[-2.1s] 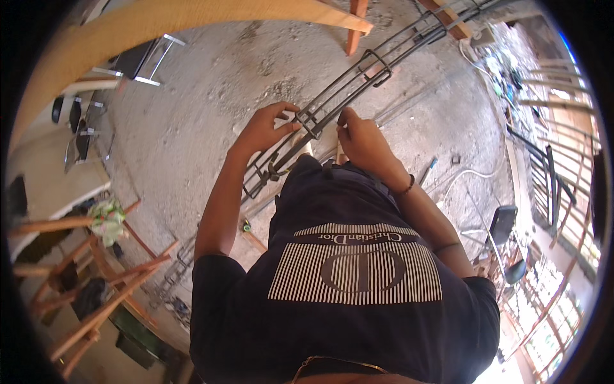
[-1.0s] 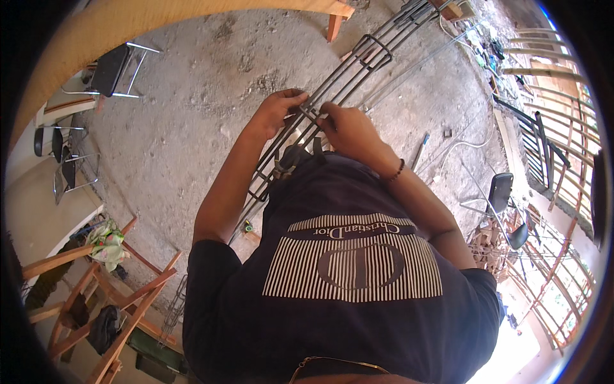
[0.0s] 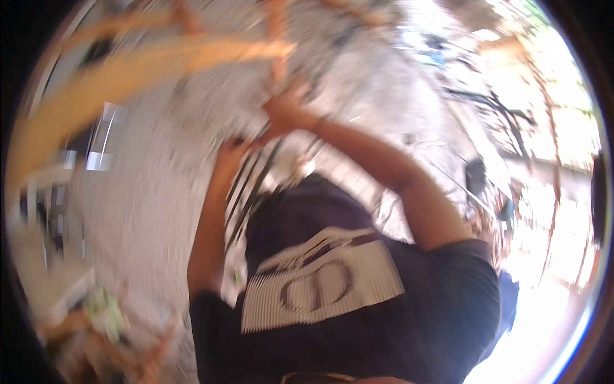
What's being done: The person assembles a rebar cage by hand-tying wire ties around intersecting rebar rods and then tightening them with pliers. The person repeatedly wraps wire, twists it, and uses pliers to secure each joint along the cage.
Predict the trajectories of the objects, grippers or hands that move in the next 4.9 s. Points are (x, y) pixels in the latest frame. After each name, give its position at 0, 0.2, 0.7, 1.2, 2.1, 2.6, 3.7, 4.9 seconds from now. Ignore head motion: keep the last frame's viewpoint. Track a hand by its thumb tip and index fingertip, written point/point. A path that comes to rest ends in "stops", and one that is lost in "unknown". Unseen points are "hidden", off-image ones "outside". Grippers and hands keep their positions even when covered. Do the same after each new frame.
left hand: (250, 140)/(249, 143) (244, 133)/(246, 135) (238, 131)/(238, 132) (231, 130)/(232, 132) (242, 137)/(243, 139) (242, 138)/(242, 139) (250, 164)/(254, 156) (243, 134)/(242, 142)
right hand: (258, 151)/(246, 100) (252, 146)/(243, 93) (263, 160)/(269, 140) (248, 147)/(251, 141) (262, 148)/(268, 145) (261, 148)/(265, 144) stops

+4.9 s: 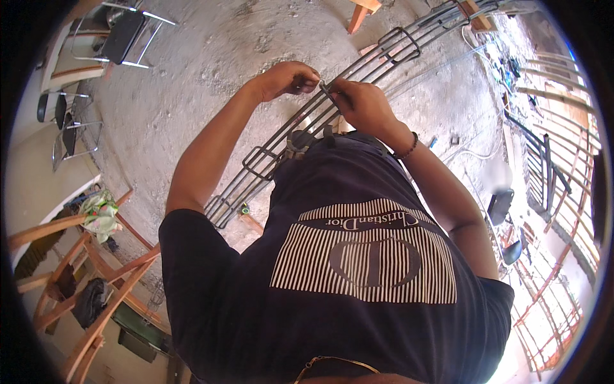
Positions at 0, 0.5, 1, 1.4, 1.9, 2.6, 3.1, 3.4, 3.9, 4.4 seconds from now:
left hand: (316, 75)/(312, 83) (312, 74)/(305, 83) (309, 72)/(304, 81) (313, 79)/(316, 88) (318, 110)/(318, 104) (317, 114)/(312, 105) (321, 100)/(310, 88) (324, 94)/(313, 81) (322, 100)/(320, 83) (325, 96)/(326, 85)

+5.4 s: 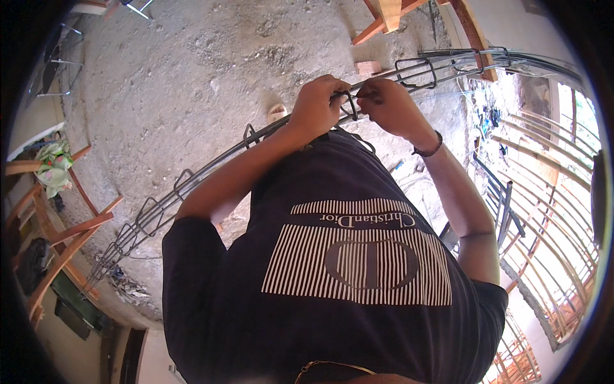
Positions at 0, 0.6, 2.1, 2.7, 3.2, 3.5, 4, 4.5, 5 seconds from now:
steel pincer pliers with black and yellow handles: hidden hidden hidden (297, 143) (365, 58) (463, 123) (427, 85) (381, 49) (378, 57)
thin metal tie wire: (353, 95) (345, 81) (348, 114) (381, 154) (364, 121) (381, 139) (379, 105) (381, 101) (371, 95)
left hand: (344, 98)/(347, 90) (346, 94)/(332, 74) (351, 103)/(340, 108) (355, 117)/(359, 117) (366, 112)/(373, 112) (373, 112)/(381, 113) (384, 113)/(390, 118) (385, 112)/(389, 115) (389, 111)/(392, 114)
right hand: (361, 102)/(362, 98) (344, 69)/(348, 65) (357, 113)/(344, 106) (309, 128)/(289, 127) (439, 13)/outside (471, 64)/(447, 54) (429, 58)/(412, 44) (411, 29)/(403, 40) (400, 35)/(400, 46)

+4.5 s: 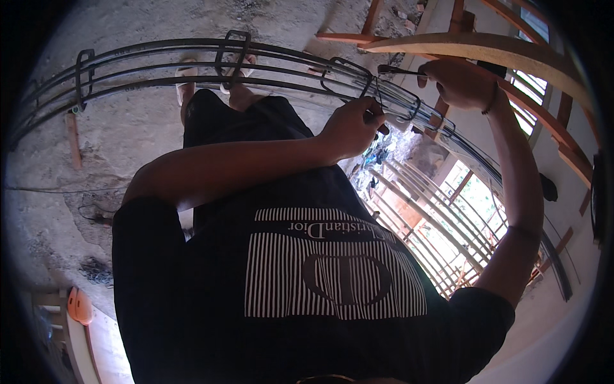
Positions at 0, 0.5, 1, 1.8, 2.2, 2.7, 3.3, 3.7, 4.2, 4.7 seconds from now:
steel pincer pliers with black and yellow handles: (411, 72) (404, 75) (402, 74) (408, 80) (412, 87) (407, 96) (397, 120) (401, 116) (401, 106) (403, 93)
thin metal tie wire: (380, 106) (378, 96) (383, 94) (393, 102) (412, 109) (418, 115) (404, 116) (373, 126) (365, 109) (360, 110)
left hand: (379, 117)/(376, 120) (385, 119)/(381, 121) (390, 119)/(383, 122) (406, 122)/(403, 125) (421, 104)/(420, 113) (425, 97)/(426, 108) (408, 106)/(411, 110) (379, 145)/(371, 128) (331, 91)/(354, 74) (333, 93)/(353, 73)
right hand: (444, 81)/(430, 81) (435, 78)/(426, 82) (431, 87)/(426, 81) (426, 96)/(415, 67) (432, 99)/(438, 93) (424, 127)/(424, 119) (386, 137)/(390, 131) (399, 140)/(405, 135) (401, 130)/(409, 125) (420, 114)/(418, 94)

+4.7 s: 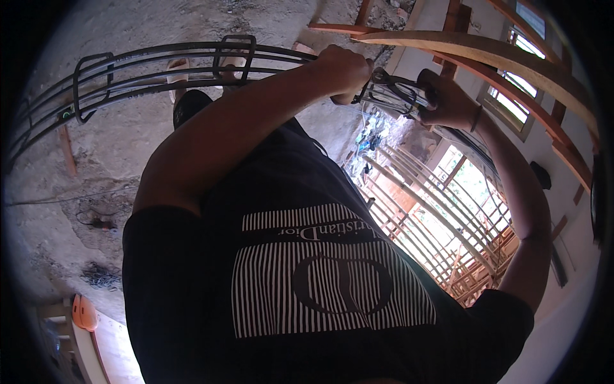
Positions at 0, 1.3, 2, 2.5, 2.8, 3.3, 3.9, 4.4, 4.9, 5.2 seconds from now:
steel pincer pliers with black and yellow handles: (405, 91) (411, 77) (408, 84) (414, 80) (408, 76) (406, 93) (408, 100) (369, 127) (356, 159) (331, 178)
thin metal tie wire: (363, 108) (357, 107) (354, 110) (361, 108) (362, 111) (364, 105) (374, 111) (381, 178) (350, 174) (336, 202)
left hand: (336, 90)/(355, 70) (339, 91)/(360, 69) (335, 88)/(356, 69) (340, 86)/(361, 67) (338, 85)/(355, 69) (338, 83)/(357, 66) (337, 85)/(357, 63) (378, 137)/(373, 114) (363, 171)/(358, 164) (346, 193)/(340, 191)
right hand: (421, 112)/(419, 92) (440, 97)/(435, 67) (431, 100)/(435, 103) (444, 95)/(435, 66) (436, 89)/(431, 63) (426, 125)/(427, 110) (428, 112)/(414, 128) (352, 169)/(329, 148) (326, 198)/(330, 188) (314, 220)/(318, 190)

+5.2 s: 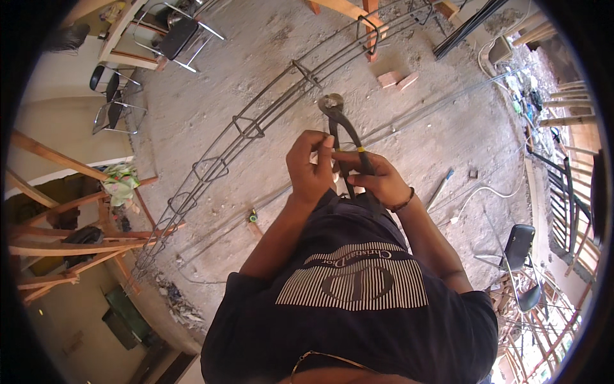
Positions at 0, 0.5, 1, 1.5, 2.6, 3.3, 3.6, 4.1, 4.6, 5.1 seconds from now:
steel pincer pliers with black and yellow handles: (344, 139) (312, 163) (241, 146) (236, 134) (245, 176) stops
thin metal tie wire: (332, 152) (174, 174) (114, 265) (147, 299) (156, 234) (438, 153) (488, 213) (480, 178) (454, 183) (446, 169)
left hand: (326, 138)/(324, 140) (182, 176)/(182, 167) (96, 262)/(99, 263) (121, 300)/(122, 301) (83, 250)/(85, 246) (227, 134)/(237, 118) (150, 302)/(209, 228) (214, 267)/(230, 87) (250, 343)/(138, 132) (186, 369)/(82, 225)
right hand: (352, 185)/(334, 155) (340, 189)/(319, 179) (257, 170)/(243, 159) (250, 157)/(238, 153) (238, 215)/(230, 199) (441, 168)/(429, 166) (479, 220)/(474, 215) (455, 220)/(450, 215) (436, 201)/(430, 198) (427, 197)/(421, 194)

